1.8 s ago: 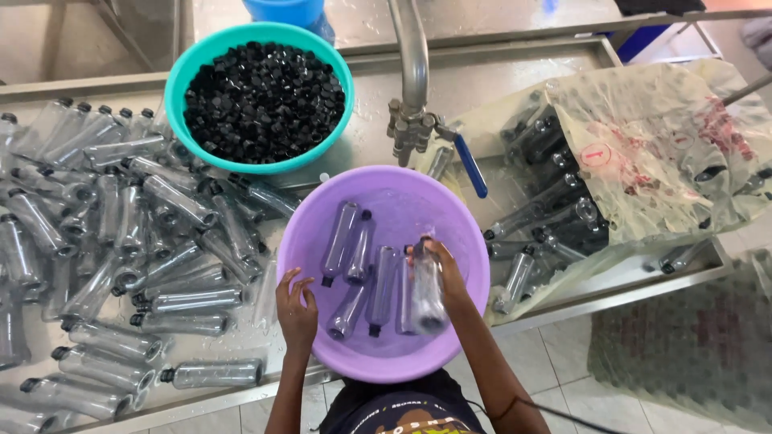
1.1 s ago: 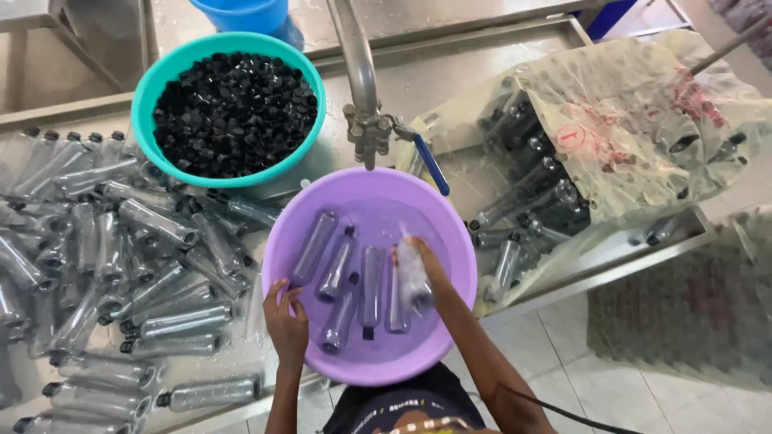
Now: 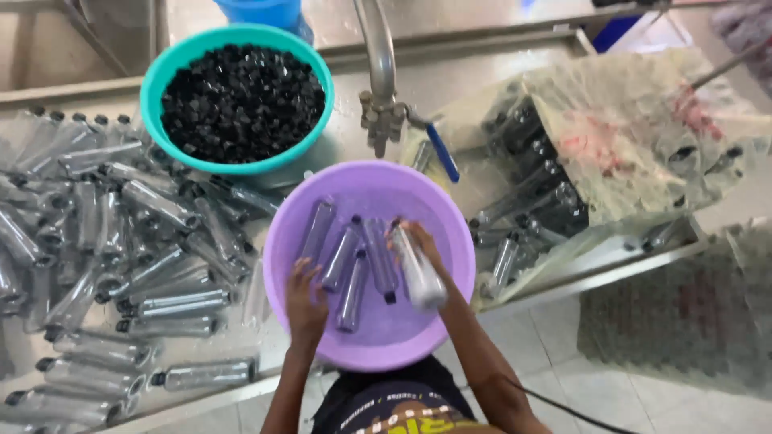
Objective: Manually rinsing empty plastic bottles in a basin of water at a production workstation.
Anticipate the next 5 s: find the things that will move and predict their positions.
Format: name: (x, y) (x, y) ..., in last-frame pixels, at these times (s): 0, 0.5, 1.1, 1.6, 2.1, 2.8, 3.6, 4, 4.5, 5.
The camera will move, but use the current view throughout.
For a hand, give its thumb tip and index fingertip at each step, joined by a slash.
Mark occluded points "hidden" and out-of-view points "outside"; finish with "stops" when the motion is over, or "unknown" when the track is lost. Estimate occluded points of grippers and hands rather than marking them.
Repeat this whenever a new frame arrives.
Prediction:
clear plastic bottle with black neck: (417, 268) (386, 223) (359, 230) (374, 227) (365, 231) (380, 205) (371, 235) (379, 233) (391, 254) (388, 265)
left hand: (322, 290)/(322, 270) (407, 241)/(392, 216) (335, 195)/(336, 193) (352, 194)/(368, 194) (360, 196)/(354, 199) (402, 214)/(372, 191) (332, 204)/(334, 208) (336, 205)/(346, 202) (375, 215)/(381, 218) (367, 217)/(370, 222)
right hand: (405, 233)/(389, 232) (404, 213)/(395, 221) (396, 210)/(386, 202) (421, 214)/(407, 211) (385, 202)/(376, 197) (369, 200)/(374, 194) (403, 210)/(393, 206) (365, 199)/(357, 202) (404, 221)/(395, 217) (387, 208)/(374, 207)

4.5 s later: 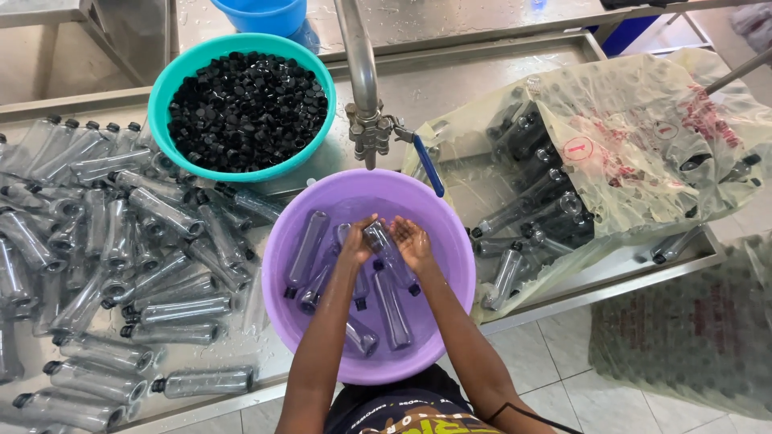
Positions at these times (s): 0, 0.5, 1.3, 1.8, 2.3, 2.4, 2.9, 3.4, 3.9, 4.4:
clear plastic bottle with black neck: (390, 254) (388, 265) (382, 245) (388, 271) (372, 254) (377, 252) (274, 265) (211, 258) stops
clear plastic bottle with black neck: (392, 307) (392, 307) (392, 307) (392, 307) (392, 307) (392, 307) (392, 307) (367, 286) (366, 265) (372, 265)
left hand: (375, 215)/(381, 218) (368, 216)/(372, 221) (349, 207)/(364, 213) (402, 265)/(375, 246) (375, 228)/(378, 233) (371, 224)/(383, 227) (258, 247)/(290, 240) (197, 256)/(165, 257) (300, 292)/(295, 277) (297, 293)/(299, 282)
right hand: (405, 221)/(396, 217) (388, 208)/(375, 206) (395, 224)/(388, 247) (410, 212)/(402, 219) (394, 217)/(385, 212) (385, 204)/(372, 207) (435, 244)/(423, 250) (377, 303)/(375, 264) (373, 263)/(390, 247) (373, 254)/(389, 244)

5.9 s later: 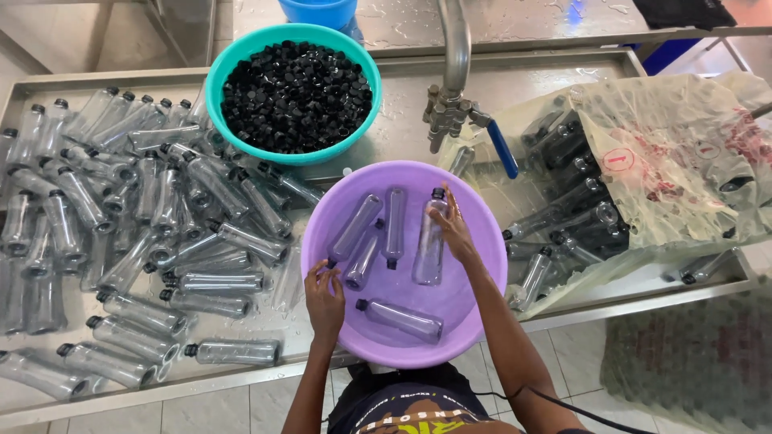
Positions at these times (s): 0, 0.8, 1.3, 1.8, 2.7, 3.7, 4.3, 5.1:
clear plastic bottle with black neck: (431, 239) (471, 284) (467, 271) (450, 269) (413, 223) (408, 240) (403, 239) (421, 260)
left hand: (334, 280)/(340, 275) (333, 280)/(339, 273) (334, 280)/(339, 273) (333, 279)/(334, 272) (424, 218)/(403, 207) (380, 202)/(387, 204) (386, 203)/(391, 210) (422, 270)/(423, 267)
right hand: (420, 210)/(442, 183) (457, 242)/(449, 232) (460, 241)/(451, 240) (446, 237)/(433, 238) (438, 242)/(435, 243) (438, 241)/(436, 235) (399, 228)/(410, 197) (424, 212)/(413, 216)

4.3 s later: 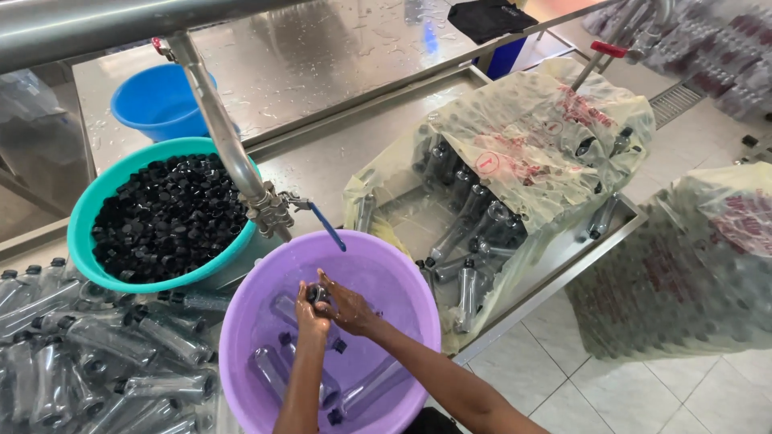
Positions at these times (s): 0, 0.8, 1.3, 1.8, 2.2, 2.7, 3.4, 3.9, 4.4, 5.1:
clear plastic bottle with black neck: (323, 313) (350, 325) (341, 315) (348, 295) (350, 312) (327, 314) (205, 361) outside outside outside
clear plastic bottle with black neck: (368, 389) (368, 389) (368, 389) (368, 389) (368, 389) (368, 389) (368, 389) (357, 400) (372, 354) (355, 343)
left hand: (305, 278)/(312, 284) (356, 335)/(359, 329) (336, 295)/(350, 308) (336, 291)/(352, 291) (344, 302)/(365, 313) (326, 302)/(336, 305) (178, 355)/(216, 333) outside outside (264, 389)/(251, 374)
right hand: (316, 304)/(319, 269) (346, 272)/(338, 280) (339, 271)/(326, 274) (331, 287)/(350, 264) (344, 271)/(338, 278) (350, 273)/(339, 275) (378, 301)/(377, 300) (375, 366)/(374, 329) (368, 347)/(365, 309) (377, 364)/(378, 317)

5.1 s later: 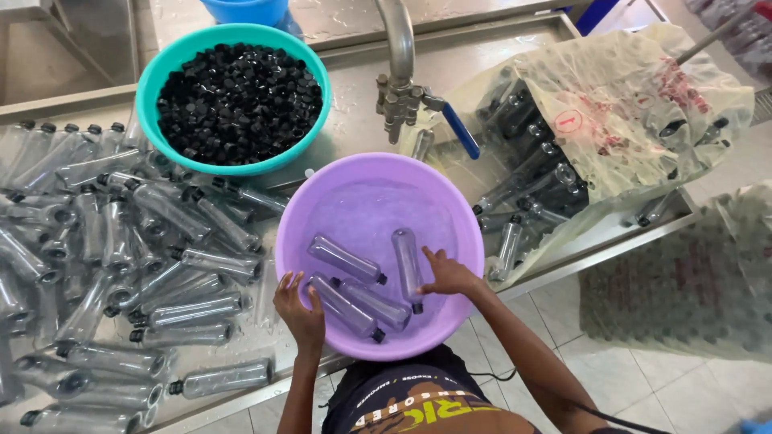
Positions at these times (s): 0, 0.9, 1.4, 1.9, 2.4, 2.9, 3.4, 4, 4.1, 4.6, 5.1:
clear plastic bottle with black neck: (408, 269) (404, 234) (402, 240) (396, 245) (368, 237) (402, 229) (433, 273) (413, 262) (424, 268) (433, 276) (427, 282)
left hand: (313, 292)/(303, 275) (306, 299)/(313, 287) (305, 298)/(313, 290) (304, 298)/(313, 289) (304, 298)/(314, 292) (304, 298)/(314, 292) (304, 297)/(314, 291) (306, 296)/(316, 292) (305, 295)/(315, 291) stops
right hand: (416, 295)/(422, 252) (408, 293)/(389, 251) (424, 274)/(402, 259) (425, 257)/(411, 235) (378, 286)/(363, 286) (408, 210)/(430, 180) (409, 222)/(396, 219) (405, 226)/(396, 229) (405, 229)/(395, 230) (406, 227)/(395, 233) (401, 236)/(391, 244)

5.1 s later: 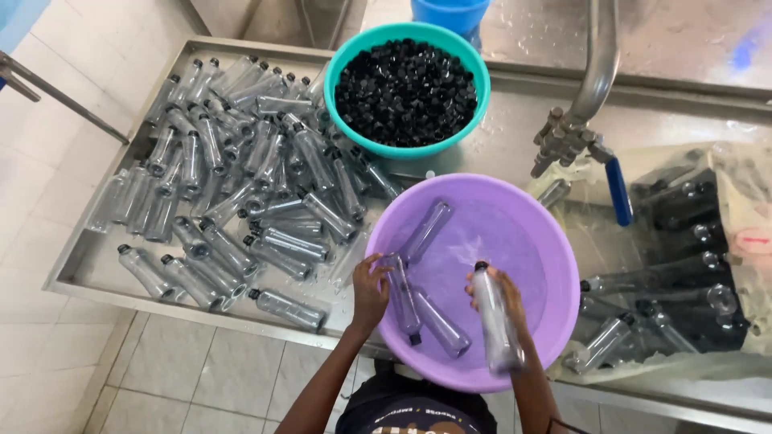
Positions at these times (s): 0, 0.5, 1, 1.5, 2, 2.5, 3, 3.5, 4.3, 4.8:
clear plastic bottle with black neck: (495, 318) (483, 279) (448, 243) (459, 236) (455, 239) (464, 217) (469, 252) (450, 272) (467, 240) (377, 229)
left hand: (382, 272)/(392, 267) (484, 307)/(496, 271) (437, 205)/(441, 205) (462, 194)/(465, 196) (452, 194)/(452, 198) (460, 192)/(469, 198) (471, 223)/(484, 238) (451, 242)/(462, 267) (460, 219)/(476, 228) (355, 212)/(382, 209)
right hand: (490, 262)/(476, 265) (492, 259)/(479, 256) (496, 224)/(488, 216) (516, 229)/(499, 226) (497, 220)/(490, 213) (482, 220)/(473, 207) (499, 240)/(491, 249) (499, 249)/(490, 247) (530, 220)/(506, 224) (502, 300)/(500, 297)

